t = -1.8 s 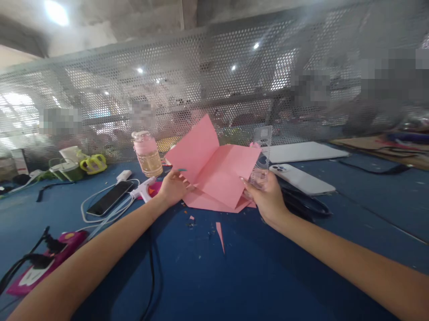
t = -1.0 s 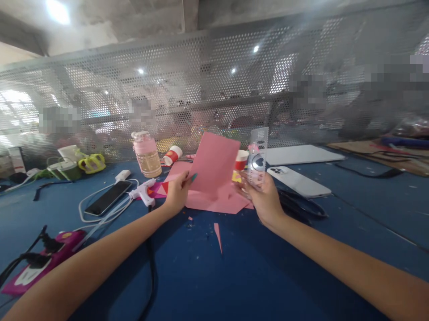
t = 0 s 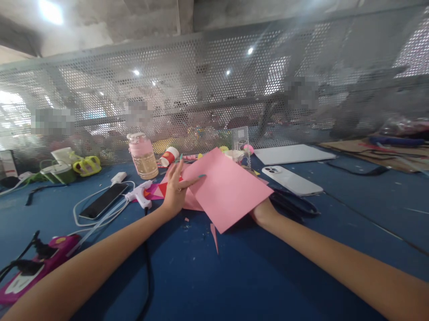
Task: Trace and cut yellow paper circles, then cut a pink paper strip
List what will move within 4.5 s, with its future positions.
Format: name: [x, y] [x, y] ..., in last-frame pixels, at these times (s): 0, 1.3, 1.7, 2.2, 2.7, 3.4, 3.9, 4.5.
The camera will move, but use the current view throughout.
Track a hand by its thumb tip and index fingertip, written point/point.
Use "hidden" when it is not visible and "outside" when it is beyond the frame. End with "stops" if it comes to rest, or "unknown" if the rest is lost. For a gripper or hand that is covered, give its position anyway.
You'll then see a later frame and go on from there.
folded pink paper sheet: [226, 188] [204, 204] [209, 197] [204, 206] [199, 214] [194, 180] [203, 195] [199, 208]
clear plastic ruler: hidden [236, 165] [243, 163] [237, 154] [222, 185] [248, 160] [235, 172] [217, 198]
left hand: [189, 179]/[200, 177] [189, 179]/[192, 174] [199, 177]/[197, 183] unknown

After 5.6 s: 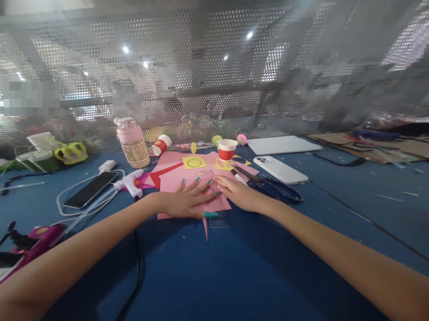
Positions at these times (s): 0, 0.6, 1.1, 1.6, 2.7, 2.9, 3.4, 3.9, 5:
folded pink paper sheet: [193, 194] [194, 191] [193, 193] [201, 206] [202, 215] [200, 214] [200, 214] [195, 218] [195, 218]
clear plastic ruler: [214, 199] [216, 196] [216, 199] [224, 214] [227, 231] [225, 232] [217, 221] [219, 219] [219, 219]
white marker pen: [238, 177] [238, 177] [238, 177] [238, 177] [238, 177] [238, 177] [238, 177] [238, 177] [238, 193]
black marker cap: [233, 172] [233, 172] [233, 172] [233, 172] [233, 172] [233, 172] [233, 172] [233, 172] [214, 198]
yellow paper circle: hidden hidden hidden hidden [206, 182] [206, 180] [210, 172] stops
left hand: [208, 216]/[217, 193] [218, 212]/[211, 185] [220, 214]/[212, 188] [232, 231]/[224, 197] [240, 258]/[237, 211] [238, 258]/[236, 210] [226, 242]/[222, 201] [227, 239]/[217, 197] [217, 202]/[218, 196]
right hand: [219, 186]/[208, 179] [221, 185]/[219, 173] [222, 185]/[217, 176] [225, 179]/[216, 171] [214, 185]/[205, 170] [208, 188]/[199, 177] [234, 168]/[229, 157] [245, 158]/[249, 157] [230, 182]/[233, 205]

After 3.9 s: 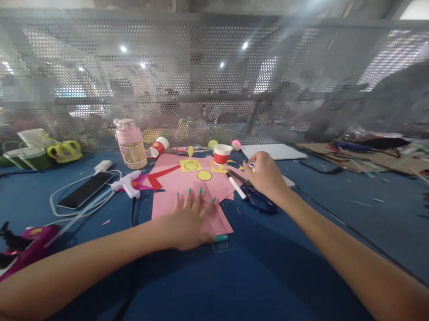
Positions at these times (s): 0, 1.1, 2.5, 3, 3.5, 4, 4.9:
white marker pen: [236, 185] [235, 197] [241, 191] [254, 187] [257, 186] [254, 180] [253, 181]
black marker cap: [228, 175] [210, 201] [198, 205] [200, 208] stops
left hand: [223, 240]/[214, 200] [214, 204]/[214, 199] [221, 233]/[204, 188] [222, 241]/[204, 188] [225, 243]/[206, 187] stops
right hand: [240, 164]/[244, 163] [227, 186]/[229, 207] [225, 180]/[229, 195] [237, 172]/[235, 186] [240, 171]/[239, 185] [257, 166]/[249, 181] [262, 170]/[250, 180]

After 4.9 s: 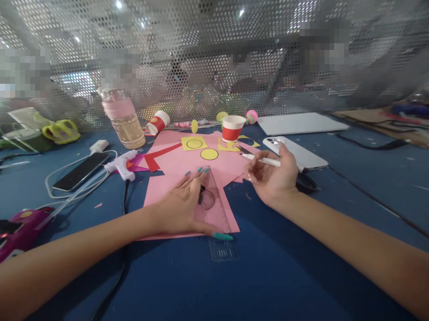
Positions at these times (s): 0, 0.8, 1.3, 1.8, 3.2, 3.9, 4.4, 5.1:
white marker pen: [265, 160] [265, 161] [264, 161] [264, 161] [256, 162] [259, 161] stops
right hand: [279, 146]/[262, 159] [277, 144]/[259, 159] [277, 144]/[259, 159] [276, 144]/[258, 159] [234, 155]/[233, 156] [240, 152]/[234, 155] stops

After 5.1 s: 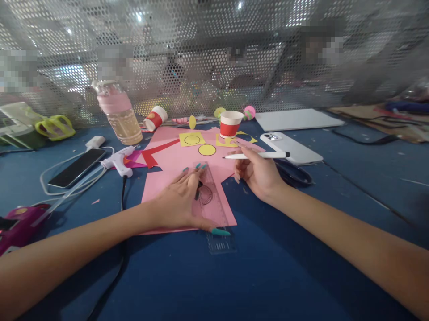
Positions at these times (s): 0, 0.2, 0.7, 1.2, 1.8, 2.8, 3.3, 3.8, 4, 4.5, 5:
white marker pen: [257, 155] [257, 155] [257, 155] [257, 156] [257, 155] [257, 155] [257, 155] [258, 155] [258, 155] [254, 156] [238, 150]
right hand: [238, 146]/[234, 152] [239, 146]/[233, 151] [239, 145]/[233, 153] [239, 145]/[234, 155] [239, 145]/[233, 153] [240, 145]/[233, 153] [240, 145]/[233, 153] [240, 145]/[234, 153] [240, 145]/[233, 153] [233, 148]/[234, 157] [220, 144]/[227, 157]

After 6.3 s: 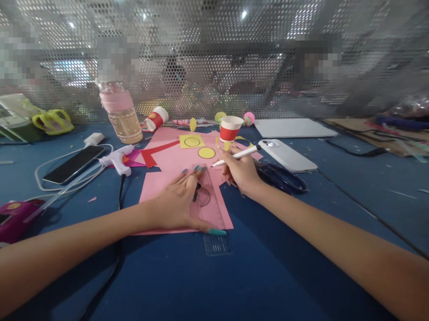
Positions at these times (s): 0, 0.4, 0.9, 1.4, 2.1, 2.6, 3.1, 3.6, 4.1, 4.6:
white marker pen: [236, 156] [237, 156] [237, 156] [234, 157] [241, 155] [247, 154] [246, 154] [237, 157] [233, 159] [232, 159]
right hand: [217, 149]/[224, 162] [218, 147]/[222, 161] [219, 147]/[223, 162] [212, 150]/[222, 162] [222, 144]/[226, 157] [231, 141]/[229, 154] [230, 141]/[228, 155] [219, 147]/[226, 160] [212, 154]/[222, 164] [210, 155]/[220, 164]

